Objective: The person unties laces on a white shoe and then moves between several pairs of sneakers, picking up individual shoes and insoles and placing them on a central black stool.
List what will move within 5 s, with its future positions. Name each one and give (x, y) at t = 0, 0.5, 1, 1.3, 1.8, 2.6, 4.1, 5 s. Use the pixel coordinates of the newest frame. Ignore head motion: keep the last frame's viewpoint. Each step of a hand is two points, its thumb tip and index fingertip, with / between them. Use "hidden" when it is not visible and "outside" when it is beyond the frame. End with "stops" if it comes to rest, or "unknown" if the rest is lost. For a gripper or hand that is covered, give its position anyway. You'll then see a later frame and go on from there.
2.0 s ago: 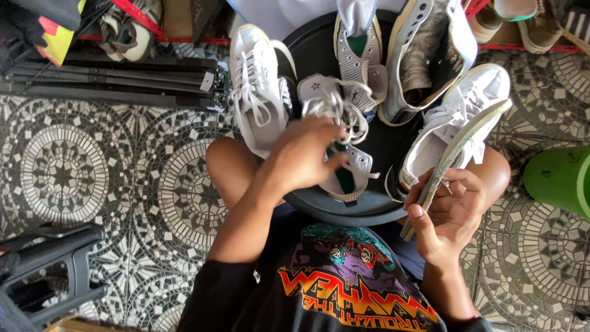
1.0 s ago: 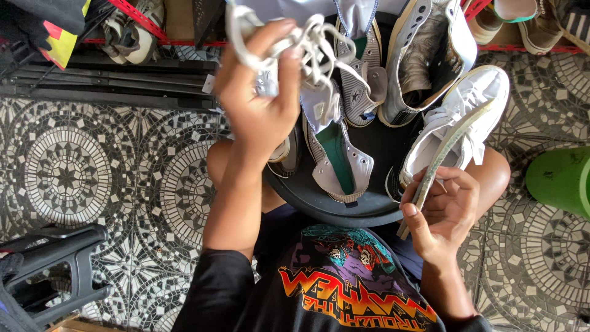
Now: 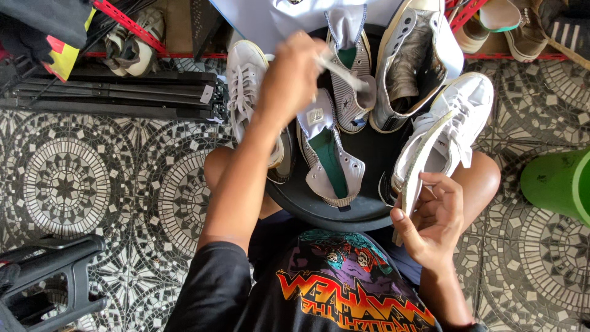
bunch of white shoelaces: (327, 63) (297, 60) stops
white insole: (420, 164) (405, 165) (379, 161) (393, 150) (400, 165) (386, 169) (345, 161) (326, 143)
striped high-top sneaker: (325, 150) (325, 150) (325, 150) (325, 150) (325, 150) (313, 143) (294, 163) (288, 159)
left hand: (315, 67)/(323, 65) (338, 128)/(323, 86) (360, 151)/(366, 149) (347, 146)/(343, 133) (340, 179)/(329, 151) (332, 169)/(345, 163) (322, 179)/(308, 181) (320, 186)/(311, 195)
right hand: (397, 212)/(426, 175) (383, 210)/(433, 156) (361, 195)/(411, 146) (378, 201)/(419, 144) (395, 209)/(413, 154) (357, 197)/(400, 153) (333, 160)/(337, 165) (319, 155)/(338, 164)

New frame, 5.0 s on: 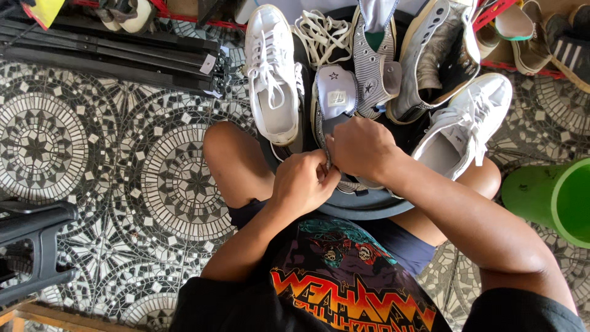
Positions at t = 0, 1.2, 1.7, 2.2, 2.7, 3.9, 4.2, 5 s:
white insole: (339, 127) (351, 135) (369, 174) hidden hidden hidden hidden hidden
striped high-top sneaker: (336, 127) (356, 131) (369, 177) (360, 148) (355, 140) (379, 145) (368, 130) (362, 134)
left hand: (334, 169)/(323, 177) (349, 177)/(334, 153) (318, 162)/(321, 129) (312, 144)/(313, 123) (319, 135)/(338, 123) (327, 149)/(341, 94) (319, 134)/(322, 89) (310, 133)/(320, 84)
right hand: (332, 139)/(349, 150) (344, 147)/(357, 162) (365, 200)/(354, 187) (349, 189)/(355, 156) (353, 156)/(353, 152) (361, 195)/(357, 165) (348, 173)/(346, 144) (356, 189)/(349, 151)

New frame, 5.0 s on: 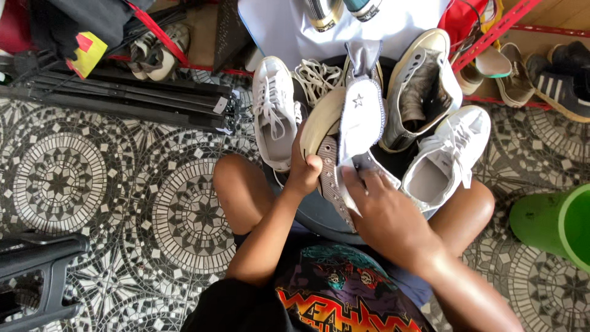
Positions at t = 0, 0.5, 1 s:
left hand: (307, 158)/(317, 116) (308, 157)/(310, 112) (313, 134)/(314, 113)
right hand: (352, 209)/(343, 173) (341, 199)/(332, 162) (343, 186)/(342, 152)

